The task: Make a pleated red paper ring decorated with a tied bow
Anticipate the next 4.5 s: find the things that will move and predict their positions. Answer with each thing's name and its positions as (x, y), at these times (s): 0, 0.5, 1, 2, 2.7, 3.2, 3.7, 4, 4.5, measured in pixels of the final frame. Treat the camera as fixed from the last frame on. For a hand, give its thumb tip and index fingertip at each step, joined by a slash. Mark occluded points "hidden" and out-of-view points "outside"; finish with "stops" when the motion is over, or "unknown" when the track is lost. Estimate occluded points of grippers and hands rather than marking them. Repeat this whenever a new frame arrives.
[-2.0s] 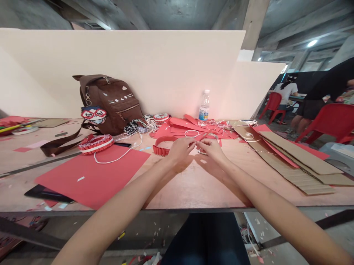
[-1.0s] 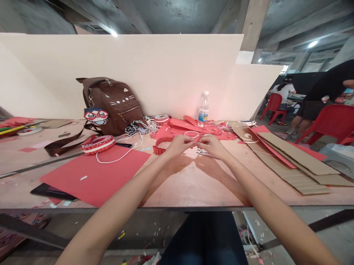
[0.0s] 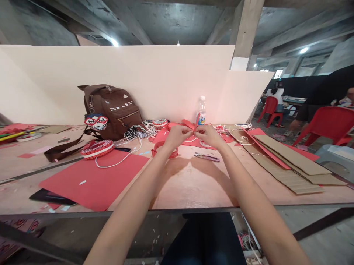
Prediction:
small red paper strip: (197, 121) (196, 125) (196, 126) (198, 125) (198, 124) (195, 122) (186, 125) (188, 121) (187, 120)
left hand: (193, 132)/(192, 137) (192, 136)/(190, 140) (192, 136)/(190, 140) (192, 136)/(191, 139) (192, 136)/(190, 139) (193, 131)/(190, 129) stops
right hand: (195, 134)/(198, 138) (194, 136)/(199, 141) (194, 136)/(200, 140) (193, 136)/(198, 140) (195, 136)/(200, 140) (198, 132)/(201, 134) (195, 127)/(196, 127) (195, 129)/(197, 128) (194, 130)/(191, 131)

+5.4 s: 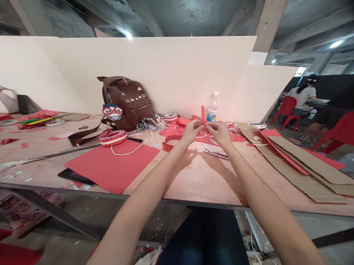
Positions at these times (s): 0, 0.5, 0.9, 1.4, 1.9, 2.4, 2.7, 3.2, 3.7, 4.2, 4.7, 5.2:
small red paper strip: (203, 115) (204, 116) (203, 117) (206, 117) (207, 125) (209, 135) (209, 136) (207, 134) stops
left hand: (207, 127)/(204, 125) (206, 128)/(203, 126) (206, 129)/(204, 128) (202, 127)/(201, 125) (201, 127)/(199, 123) (204, 129)/(201, 125) (203, 127)/(204, 128) (203, 127)/(205, 129) (202, 127)/(203, 129) stops
right hand: (206, 127)/(204, 128) (206, 128)/(203, 130) (206, 130)/(203, 132) (207, 122)/(211, 116) (210, 123)/(219, 114) (204, 132)/(210, 136) (204, 130)/(207, 135) (205, 129)/(209, 135) (204, 130)/(205, 135) (204, 131)/(209, 137) (204, 131)/(206, 137) (204, 131)/(205, 136)

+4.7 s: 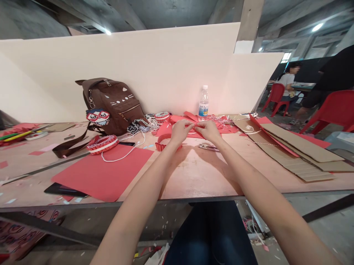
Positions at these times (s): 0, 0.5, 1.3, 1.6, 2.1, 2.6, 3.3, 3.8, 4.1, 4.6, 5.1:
left hand: (194, 125)/(195, 127) (194, 123)/(195, 127) (194, 123)/(196, 126) (193, 124)/(196, 126) (194, 124)/(197, 126) (193, 125)/(195, 128) (176, 123)/(173, 122) (194, 120)/(198, 121) (196, 121)/(195, 123) (196, 125)/(192, 127) (195, 125)/(192, 125)
right hand: (195, 127)/(198, 133) (196, 127)/(197, 132) (197, 126)/(198, 131) (197, 127)/(197, 132) (197, 126)/(198, 131) (198, 128)/(199, 132) (198, 124)/(202, 129) (196, 119)/(198, 120) (194, 118)/(194, 122) (196, 123)/(198, 125) (198, 126)/(199, 125)

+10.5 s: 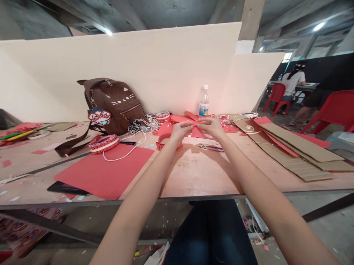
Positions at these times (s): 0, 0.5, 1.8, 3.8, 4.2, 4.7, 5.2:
small red paper strip: (196, 131) (197, 130) (196, 129) (189, 124) (192, 112) (184, 120) (184, 122)
pleated red paper ring: (167, 142) (167, 142) (167, 142) (172, 137) (176, 112) (180, 121) (179, 120)
left hand: (196, 126)/(193, 124) (198, 125)/(196, 125) (198, 126)/(196, 125) (169, 143)/(165, 140) (183, 119)/(179, 117) (186, 123)/(185, 126) (187, 125)/(185, 129)
right hand: (196, 125)/(197, 122) (196, 126)/(197, 125) (195, 126)/(196, 126) (188, 126)/(189, 122) (196, 115)/(194, 112) (188, 122)/(185, 121) (188, 122)/(184, 122)

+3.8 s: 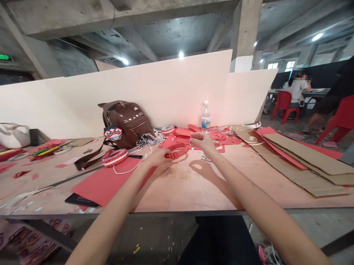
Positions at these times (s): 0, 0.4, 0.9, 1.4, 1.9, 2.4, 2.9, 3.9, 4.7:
small red paper strip: (191, 138) (193, 127) (186, 135) (186, 137) (187, 137) hidden hidden hidden hidden
pleated red paper ring: (176, 151) (179, 127) (182, 136) (182, 135) (180, 134) (187, 140) (195, 146) (193, 144) (192, 143)
left hand: (173, 156)/(169, 154) (185, 134)/(182, 132) (188, 138)/(187, 140) (189, 139)/(188, 143) (189, 141)/(188, 143) (177, 132)/(180, 140) (181, 136)/(187, 143) (174, 133)/(181, 144) (175, 135)/(180, 146)
right hand: (190, 140)/(191, 136) (197, 130)/(195, 127) (190, 137)/(187, 136) (190, 137)/(186, 136) (189, 139)/(187, 138) (195, 135)/(199, 123) (195, 136)/(199, 133) (193, 135)/(199, 136) (193, 136)/(197, 138)

